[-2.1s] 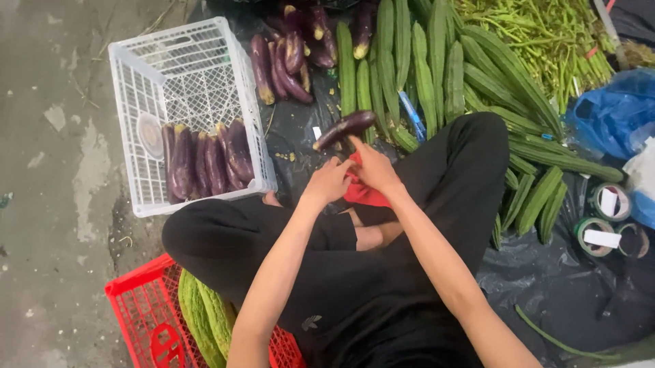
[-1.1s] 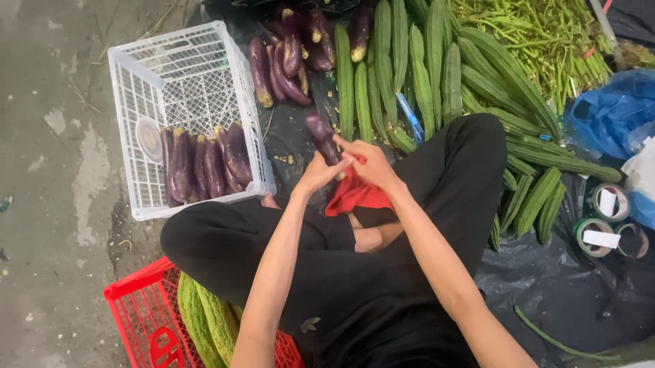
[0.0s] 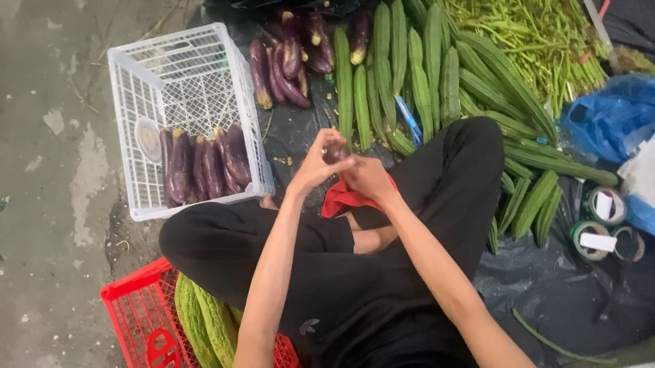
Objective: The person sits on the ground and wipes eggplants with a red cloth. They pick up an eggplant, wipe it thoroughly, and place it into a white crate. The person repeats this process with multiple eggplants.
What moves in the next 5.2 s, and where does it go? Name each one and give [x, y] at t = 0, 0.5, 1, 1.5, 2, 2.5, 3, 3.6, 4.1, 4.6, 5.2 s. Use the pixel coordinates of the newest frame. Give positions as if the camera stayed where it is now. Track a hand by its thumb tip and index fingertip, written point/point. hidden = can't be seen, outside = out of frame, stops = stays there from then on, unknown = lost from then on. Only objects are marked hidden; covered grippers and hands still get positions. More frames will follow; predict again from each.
red cloth: [344, 197] [349, 182] [352, 162] [351, 164] [334, 141] [347, 145] [348, 162] [344, 155] [343, 165] [343, 170] [339, 180]
left hand: [355, 164]/[341, 137] [337, 138]/[349, 144] [343, 151]/[346, 167] [361, 151]/[351, 164] [337, 147]/[334, 161] [334, 143]/[339, 157] [336, 146]/[344, 146] [331, 146]/[330, 116] [333, 148]/[341, 125] [334, 145]/[319, 116] [326, 144]/[319, 121]
right hand: [343, 172]/[353, 171] [345, 203]/[352, 165] [353, 167]/[352, 142] [351, 158]/[350, 150] [350, 163]/[336, 139] [357, 161]/[352, 143] [351, 167]/[347, 161] [342, 161]/[347, 166] [347, 170]/[351, 155] [343, 180]/[338, 157] [343, 175]/[339, 147]

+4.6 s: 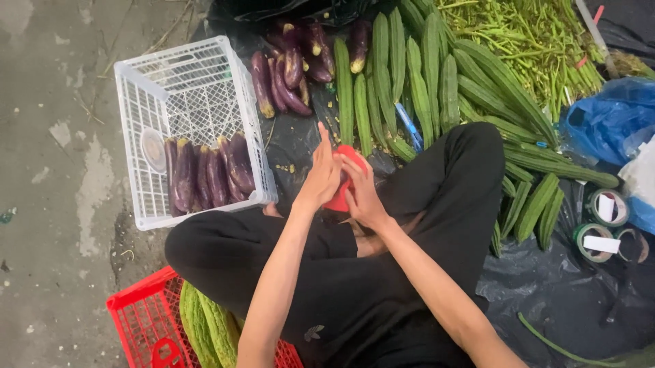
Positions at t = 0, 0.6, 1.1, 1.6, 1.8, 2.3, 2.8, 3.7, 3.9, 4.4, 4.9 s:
purple eggplant: hidden [337, 170] [329, 172] [328, 171] [330, 170] [331, 170] [332, 171] [341, 169] [386, 174] [480, 243] [425, 221]
red cloth: [345, 176] [341, 186] [339, 182] [337, 167] [336, 167] [335, 172] [338, 179] [354, 160] [390, 144] [453, 168] [385, 163]
left hand: [336, 152]/[322, 124] [328, 151]/[321, 129] [320, 153]/[326, 149] [320, 153]/[326, 161] [323, 151]/[328, 166] [329, 154]/[329, 172] [323, 151]/[318, 148] [351, 181]/[335, 164] [396, 193]/[382, 159] [508, 242]/[493, 223] [426, 231]/[451, 215]
right hand: [345, 186]/[340, 163] [345, 182]/[341, 154] [344, 182]/[339, 154] [341, 170]/[336, 159] [341, 173]/[333, 156] [341, 177]/[332, 158] [339, 174]/[339, 158] [362, 153]/[363, 149] [394, 141]/[392, 137] [471, 152]/[444, 146] [455, 111]/[387, 138]

